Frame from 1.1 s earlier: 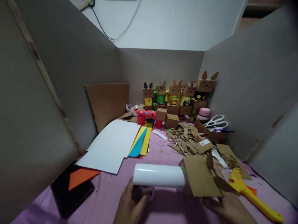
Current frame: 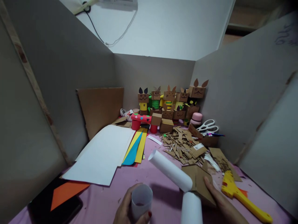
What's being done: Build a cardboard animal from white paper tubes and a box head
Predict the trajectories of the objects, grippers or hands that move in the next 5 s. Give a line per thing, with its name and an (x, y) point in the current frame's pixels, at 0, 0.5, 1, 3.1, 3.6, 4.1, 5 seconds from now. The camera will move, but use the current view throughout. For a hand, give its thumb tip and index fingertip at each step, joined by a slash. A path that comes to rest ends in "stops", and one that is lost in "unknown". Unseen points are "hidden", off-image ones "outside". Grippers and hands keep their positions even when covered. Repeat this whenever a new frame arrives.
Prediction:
yellow hot glue gun: (239, 195) (239, 195) (239, 195) hidden hidden (245, 191) (245, 191)
cardboard animal with box head and white tube body: (185, 180) (186, 174) stops
short white paper tube: hidden hidden (135, 194) (153, 183) (155, 184) (156, 184) (156, 186)
right hand: (205, 174)/(190, 178) (211, 175)/(200, 168) (206, 192)/(206, 166) unknown

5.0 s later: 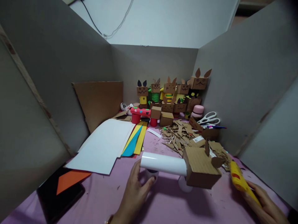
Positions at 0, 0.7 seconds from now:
yellow hot glue gun: (240, 182) (232, 178)

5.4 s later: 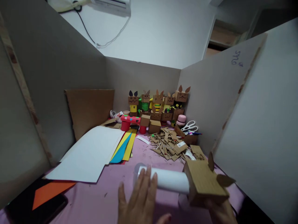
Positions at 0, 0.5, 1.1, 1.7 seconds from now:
cardboard animal with box head and white tube body: (183, 183) (171, 169) (168, 169) (168, 169)
left hand: (150, 198)/(150, 174) (137, 190)/(129, 173) (141, 181)/(136, 167) (140, 179)/(140, 169)
right hand: (204, 196)/(199, 177) (186, 174)/(183, 160) (182, 175)/(180, 160) (194, 176)/(194, 160)

